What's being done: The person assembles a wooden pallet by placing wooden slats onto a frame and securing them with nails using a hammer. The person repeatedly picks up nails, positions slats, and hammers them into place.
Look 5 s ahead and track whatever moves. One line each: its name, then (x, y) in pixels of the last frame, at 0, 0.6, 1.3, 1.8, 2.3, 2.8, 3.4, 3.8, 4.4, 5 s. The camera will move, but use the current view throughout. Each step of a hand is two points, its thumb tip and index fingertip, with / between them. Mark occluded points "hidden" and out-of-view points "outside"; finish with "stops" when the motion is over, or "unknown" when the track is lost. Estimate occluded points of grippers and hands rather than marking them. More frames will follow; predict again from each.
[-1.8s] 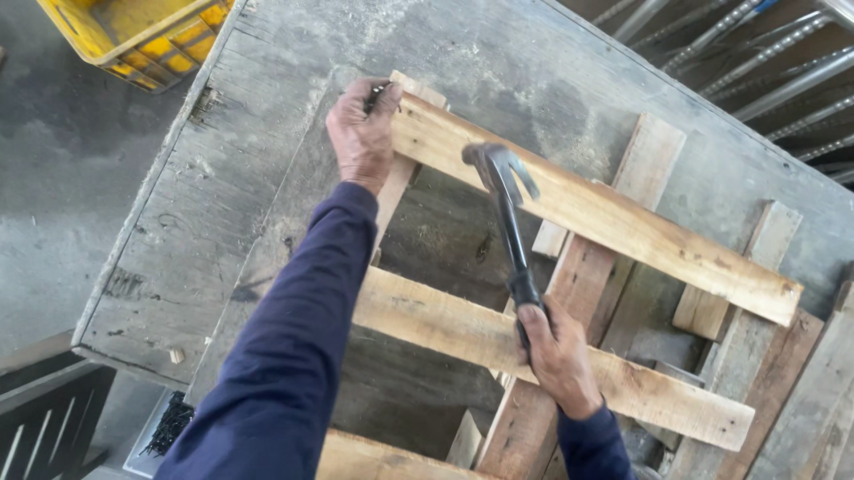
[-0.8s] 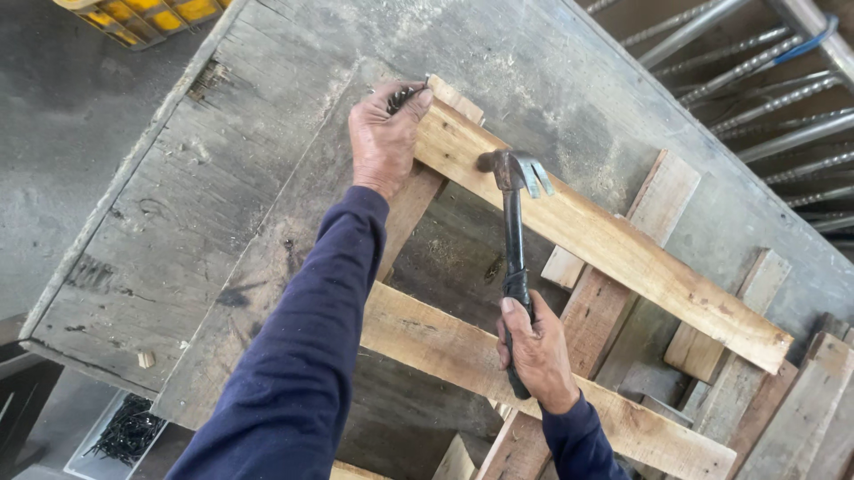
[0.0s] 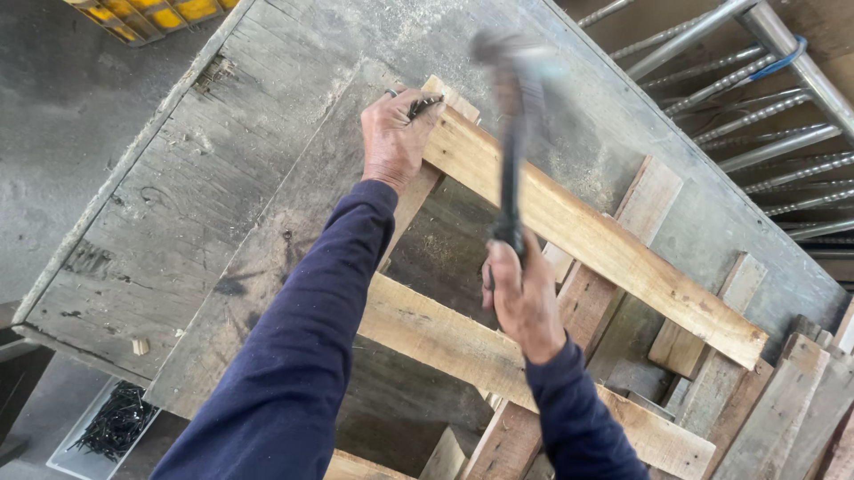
claw hammer with black grip: (510, 173) (498, 324) (476, 289) (502, 303) (521, 264) (592, 228) (492, 104) (496, 145) (484, 145) (598, 175)
bunch of dark nails: (423, 105) (419, 99) (421, 77) (430, 60) (439, 122) (512, 132) (535, 146) (540, 129) (535, 125) (503, 137)
yellowish wooden slat: (594, 240) (595, 237) (585, 216) (581, 209) (585, 226) (567, 221) (576, 230) (581, 238) (581, 234) (563, 224)
left hand: (441, 107)/(439, 100) (441, 95)/(435, 76) (445, 85)/(448, 78) (445, 83)/(443, 80) (457, 123)/(450, 125) (527, 122)/(521, 138) (532, 150)/(526, 134) (525, 149)/(527, 132) (529, 142)/(521, 128) (509, 119)/(507, 126)
right hand: (503, 248)/(493, 241) (498, 359)/(483, 374) (476, 317)/(456, 339) (498, 333)/(479, 347) (521, 298)/(509, 313) (599, 249)/(579, 274) (508, 121)/(550, 148) (505, 152)/(548, 183) (491, 155)/(528, 184) (594, 234)/(570, 236)

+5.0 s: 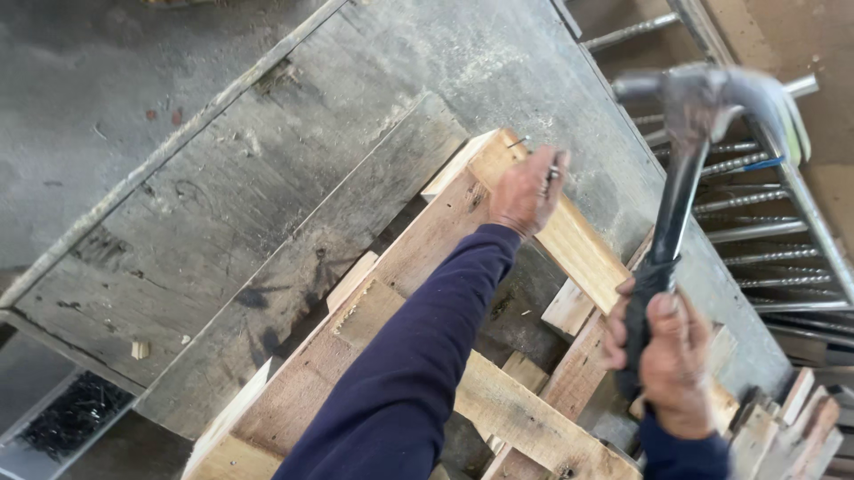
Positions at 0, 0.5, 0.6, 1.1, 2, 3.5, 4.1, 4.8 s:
claw hammer with black grip: (667, 240) (557, 297) (554, 296) (554, 290) (566, 228) (840, 235) (551, 264) (572, 385)
bunch of dark nails: (551, 176) (497, 133) (484, 86) (485, 84) (450, 83) (432, 79) (431, 128) (429, 196)
yellowish wooden slat: (600, 273) (668, 321) (668, 321) (659, 297) (624, 280) (613, 272) (596, 269) (650, 297)
left hand: (563, 161)/(557, 166) (520, 110)/(527, 121) (517, 80)/(512, 98) (512, 99)/(490, 106) (459, 77)/(451, 100) (438, 73)/(431, 86) (426, 44)/(412, 60) (433, 175)/(442, 184)
right hand: (659, 297)/(620, 291) (547, 326)/(532, 335) (547, 326)/(530, 332) (553, 327)/(527, 326) (597, 276)/(571, 272) (694, 304)/(655, 260) (554, 319)/(543, 331) (577, 456)/(569, 436)

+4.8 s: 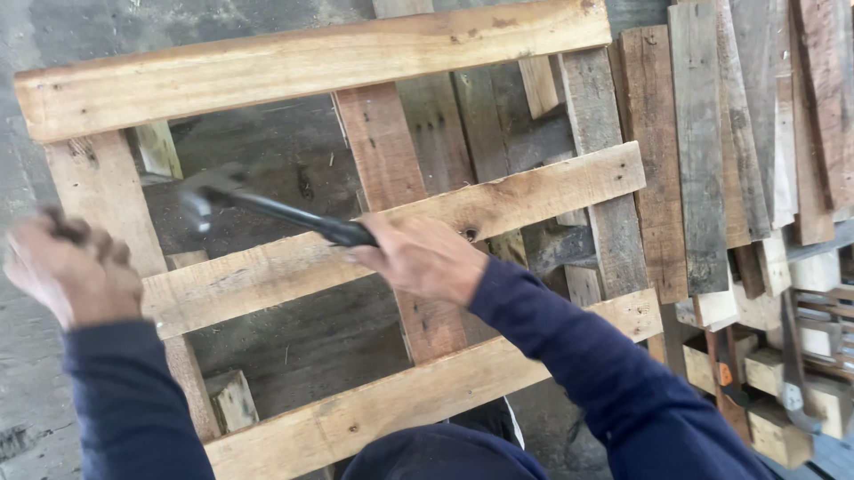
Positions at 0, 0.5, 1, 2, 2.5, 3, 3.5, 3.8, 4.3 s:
claw hammer with black grip: (296, 219) (393, 154) (402, 156) (478, 118) (457, 76) (504, 173) (490, 205) (495, 199) (372, 163)
bunch of dark nails: (69, 232) (234, 409) (228, 197) (358, 38) (359, 47) (329, 31) (336, 29) (333, 28) (342, 30)
yellowish wooden slat: (327, 60) (327, 60) (327, 60) (327, 60) (327, 60) (305, 72) (319, 67) (307, 68) (306, 71)
single steel nail: hidden hidden (234, 177) (370, 27) (376, 36) (363, 34) stops
left hand: (38, 222)/(60, 216) (199, 395)/(210, 383) (237, 184)/(244, 189) (378, 33)/(375, 39) (381, 48)/(379, 47) (345, 37)/(336, 41) (351, 42)/(340, 40) (352, 37)/(342, 35) (354, 38)/(344, 33)
right hand: (360, 256)/(372, 240) (420, 178)/(442, 173) (438, 179)/(452, 174) (489, 147)/(491, 161) (474, 127)/(474, 138) (520, 215)/(513, 222) (507, 242)/(507, 256) (507, 242)/(508, 240) (411, 171)/(426, 146)

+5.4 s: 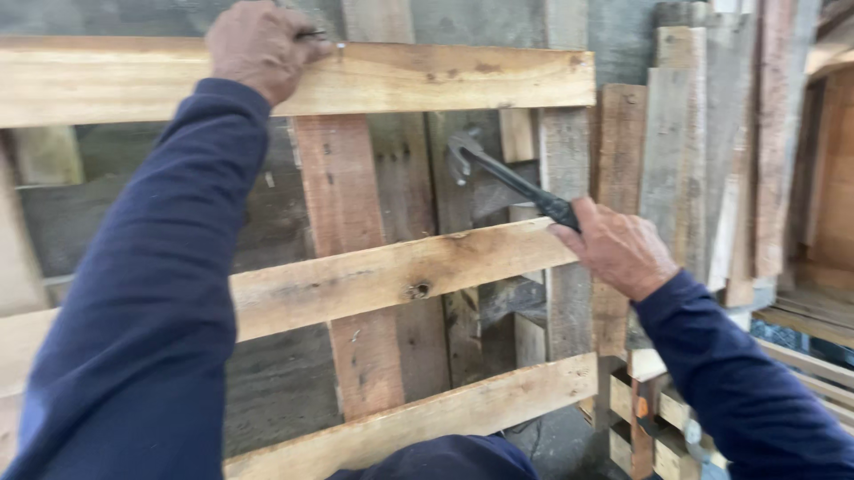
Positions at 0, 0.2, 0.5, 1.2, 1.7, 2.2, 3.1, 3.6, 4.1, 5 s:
claw hammer with black grip: (534, 195) (555, 181) (566, 186) (388, 207) (434, 212) (443, 139) (751, 142) (442, 150) (607, 340) (626, 281)
bunch of dark nails: (308, 33) (294, 41) (301, 37) (328, 52) outside (166, 9) outside hidden hidden hidden
wooden pallet frame: (350, 284) (350, 284) (350, 284) (350, 284) (350, 284) (350, 284) (350, 284) (350, 284) (350, 284) (326, 316)
yellowish wooden slat: (274, 80) (250, 86) (268, 85) (293, 90) (265, 86) (262, 89) (264, 79) (273, 92) (211, 19) (211, 19)
left hand: (323, 54)/(309, 37) (318, 50)/(302, 28) (324, 53)/(310, 45) (332, 60)/(316, 54) outside outside outside (193, 0)/outside (259, 44)/(272, 48) (423, 327)/(427, 347)
right hand: (564, 221)/(594, 220) (578, 214)/(608, 212) (587, 226)/(611, 228) (416, 235)/(447, 212) (454, 255)/(455, 253) (450, 177)/(447, 190) (508, 143)/(477, 139) (453, 187)/(464, 208) (606, 385)/(597, 385) (582, 265)/(581, 247)

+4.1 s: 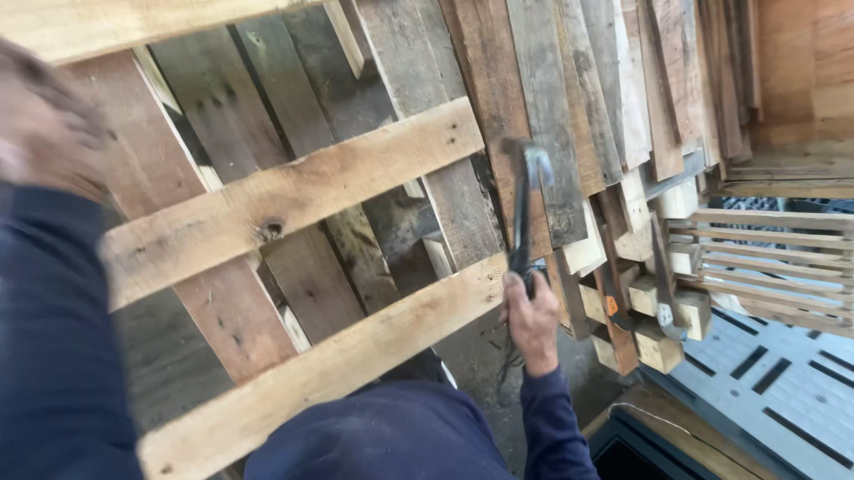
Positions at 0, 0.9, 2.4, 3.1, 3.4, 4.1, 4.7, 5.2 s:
claw hammer with black grip: (520, 240) (534, 175) stops
wooden pallet frame: (200, 237) (211, 267) (209, 257) (194, 282) (255, 256) (202, 248) stops
pale pinkish wooden slat: hidden hidden (632, 79) (632, 79) (632, 79) (633, 26) (680, 46) (381, 236)
left hand: outside (309, 264)/(324, 285) (313, 286)/(315, 295) (352, 244)/(362, 250) (349, 247)/(360, 258) (517, 169)/(505, 180) (489, 144)/(483, 148) (323, 290)/(345, 292)
right hand: (510, 278)/(509, 283) (476, 169)/(476, 153) (481, 166)/(483, 152) (471, 177)/(468, 161) (473, 172)/(472, 151) (615, 119)/(631, 107) (645, 148)/(649, 147) (507, 220)/(490, 190)

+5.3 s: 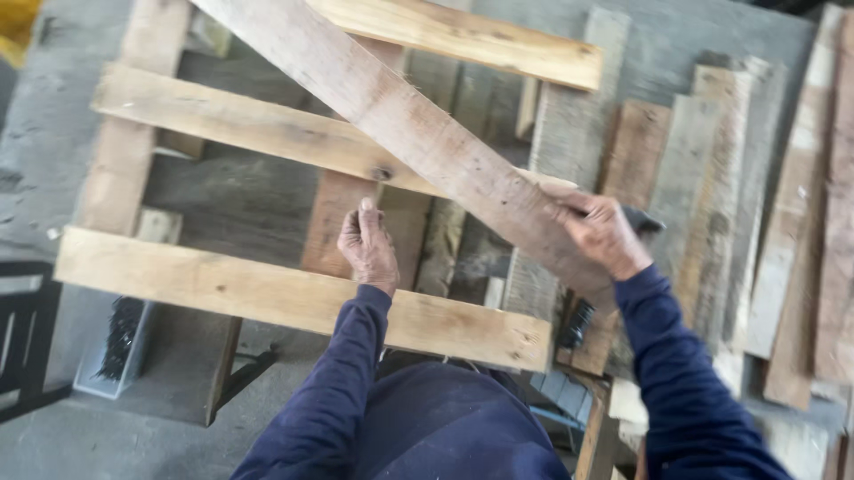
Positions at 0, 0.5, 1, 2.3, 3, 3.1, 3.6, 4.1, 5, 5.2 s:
bunch of dark nails: hidden hidden hidden (644, 333) (652, 359) (635, 358) (627, 364) (626, 363) (641, 372) (646, 376)
pale pinkish wooden slat: (394, 120) (349, 45) (425, 42) outside stops
reddish-brown wooden slat: (838, 213) (838, 213) (838, 213) (838, 213) (838, 213) (838, 213) outside outside outside outside
long cream and grey slat: (745, 227) (745, 227) (745, 227) (836, 282) outside stops
left hand: (365, 202)/(376, 219) (409, 106)/(389, 70) (431, 133)/(429, 74) (665, 305)/(677, 317) (666, 324)/(675, 334) (648, 320)/(655, 331) (640, 329)/(647, 338) (637, 328)/(646, 338) (651, 335)/(660, 344) (654, 338)/(662, 346)
right hand: (547, 213)/(541, 189) (541, 138)/(564, 108) (596, 165)/(599, 164) (753, 376)/(773, 380) (792, 337)/(808, 331) (830, 347)/outside (834, 368)/outside (812, 384)/(785, 372) (759, 373)/(778, 358) (765, 364)/(809, 345)

